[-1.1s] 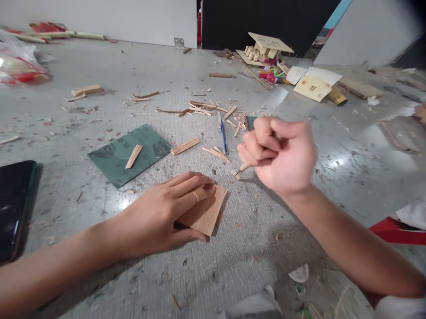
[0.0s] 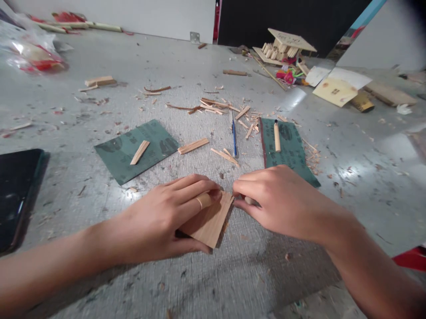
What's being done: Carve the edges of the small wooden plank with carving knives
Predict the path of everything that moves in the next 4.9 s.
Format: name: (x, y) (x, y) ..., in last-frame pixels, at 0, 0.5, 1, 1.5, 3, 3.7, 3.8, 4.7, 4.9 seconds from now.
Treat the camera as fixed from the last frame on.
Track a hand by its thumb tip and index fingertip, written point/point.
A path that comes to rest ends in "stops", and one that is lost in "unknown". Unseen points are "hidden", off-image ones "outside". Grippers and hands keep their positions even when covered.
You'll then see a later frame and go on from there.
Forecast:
wooden-handled carving knife: (250, 200) (250, 199) (249, 202) (263, 172) (254, 183) (248, 176) (248, 176) (240, 182) (257, 187)
small wood chip: hidden hidden (235, 204) (244, 180) hidden hidden hidden hidden hidden
left hand: (215, 256)/(224, 200) (218, 260)/(227, 204) (218, 258)/(227, 205) (219, 260)/(230, 205) (208, 249)/(224, 193) (208, 254)/(224, 193) (207, 254)/(224, 194) (205, 262)/(224, 194) (205, 260)/(225, 194)
right hand: (238, 199)/(248, 204) (238, 203)/(252, 208) (243, 205)/(255, 210) (252, 178)/(256, 183) (284, 135)/(297, 163) (261, 126)/(273, 148) (261, 128)/(272, 150) (236, 119)/(257, 154) (289, 141)/(292, 170)

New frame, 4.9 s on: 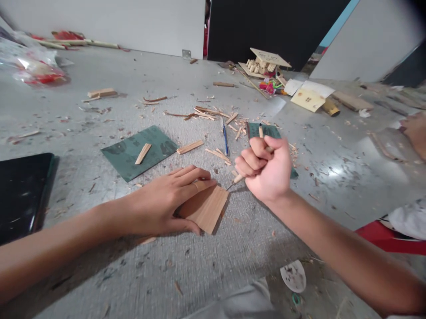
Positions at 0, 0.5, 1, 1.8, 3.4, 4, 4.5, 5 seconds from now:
small wooden plank: (207, 209) (205, 208) (207, 209) (206, 202) (201, 193) (201, 193) (201, 210) (194, 215)
wooden-handled carving knife: (244, 174) (233, 165) (226, 167) (250, 195) (250, 155) (250, 159) (268, 155) (252, 148)
left hand: (205, 236)/(219, 183) (204, 235)/(219, 183) (204, 235)/(219, 184) (215, 222)/(205, 187) (182, 227)/(224, 227) (192, 207)/(209, 201) (217, 237)/(210, 179) (205, 204)/(203, 178)
right hand: (263, 136)/(269, 159) (236, 124)/(248, 144) (217, 125)/(228, 141) (251, 190)/(252, 189) (239, 152)/(240, 165) (246, 150)/(245, 167) (275, 135)/(265, 164) (274, 101)/(259, 169)

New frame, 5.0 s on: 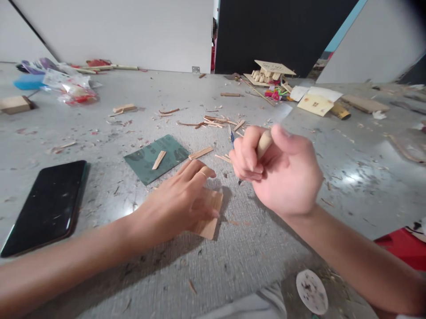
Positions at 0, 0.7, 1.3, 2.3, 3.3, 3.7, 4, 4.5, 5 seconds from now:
small wooden plank: (206, 215) (217, 206) (218, 201) stops
wooden-handled carving knife: (260, 151) (261, 157) (258, 172) (229, 190) (235, 192) stops
left hand: (216, 206)/(214, 182) (226, 231)/(223, 179) (217, 217)/(221, 191) (215, 215)/(220, 194) (215, 217)/(222, 185) stops
right hand: (276, 111)/(266, 169) (275, 131)/(272, 173) (246, 142)/(273, 181) (257, 173)/(274, 203) (247, 147)/(274, 188) (248, 147)/(274, 187) (253, 147)/(274, 186) (249, 148)/(272, 187) (247, 155)/(274, 188)

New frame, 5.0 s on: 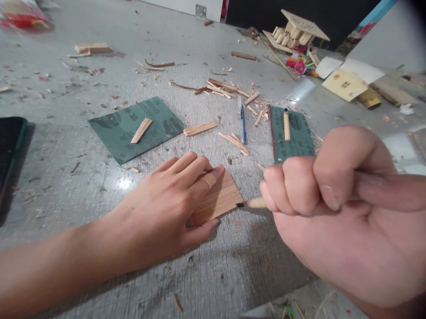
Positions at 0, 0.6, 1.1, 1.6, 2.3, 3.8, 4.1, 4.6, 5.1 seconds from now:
wooden-handled carving knife: (264, 202) (274, 193) (273, 193) (273, 194) (278, 201) (303, 157) (303, 156) (307, 141) (321, 144)
left hand: (215, 212)/(224, 172) (215, 214)/(224, 174) (214, 214)/(225, 173) (215, 212)/(224, 173) (213, 210)/(202, 196) (212, 217)/(207, 191) (212, 213)/(204, 184) (214, 219)/(202, 189) (212, 217)/(201, 193)
right hand: (313, 135)/(348, 208) (334, 143)/(344, 176) (311, 126)/(340, 178) (307, 140)/(337, 182) unknown

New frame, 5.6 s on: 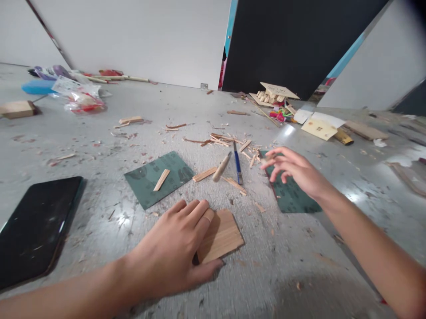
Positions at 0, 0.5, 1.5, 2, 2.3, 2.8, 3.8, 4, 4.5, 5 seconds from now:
small wooden plank: (221, 237) (226, 244) (226, 238) (226, 240) (226, 240) (222, 239) (216, 244) (216, 243) (216, 243) (218, 249)
wooden-handled carving knife: (268, 163) (270, 189) (273, 213) (272, 209) (274, 207) (272, 218) (275, 208) (275, 216) stops
left hand: (218, 258)/(212, 233) (225, 275)/(218, 235) (216, 270)/(226, 231) (214, 271)/(225, 237) (217, 278)/(221, 248) (232, 266)/(230, 220) (222, 279)/(224, 218) (222, 278)/(228, 213) (221, 272)/(228, 214) (233, 294)/(228, 230)
right hand: (273, 162)/(266, 160) (244, 178)/(234, 201) (238, 206)/(233, 217) (237, 207)/(241, 224) (237, 207)/(239, 224) (233, 219)/(240, 226) (240, 208)/(235, 222) (242, 214)/(241, 231) (240, 215)/(245, 233) (239, 219)/(257, 232)

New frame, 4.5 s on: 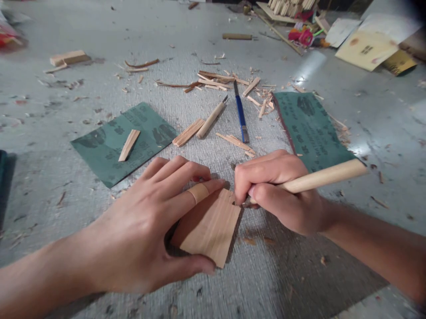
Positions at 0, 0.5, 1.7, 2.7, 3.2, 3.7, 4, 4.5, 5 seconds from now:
small wooden plank: (210, 227) (215, 233) (218, 235) (213, 228) (213, 219) (214, 214) (214, 214) (214, 217) (215, 219)
wooden-handled carving knife: (305, 183) (309, 186) (335, 221) (357, 186) (330, 193) (304, 186) (305, 193) (305, 190) (303, 199)
left hand: (219, 262)/(226, 187) (237, 289)/(227, 207) (236, 285)/(232, 199) (226, 263)/(231, 186) (225, 256)/(222, 174) (213, 229)/(209, 203) (217, 231)/(211, 204) (216, 231)/(215, 195) (222, 235)/(219, 192)
right hand: (245, 188)/(254, 214) (243, 194)/(274, 212) (253, 211)/(290, 219) (270, 178)/(274, 202) (254, 185)/(248, 213) (241, 184)/(242, 211) (240, 189)/(245, 216) (240, 190)/(245, 220) (236, 193)/(248, 220)

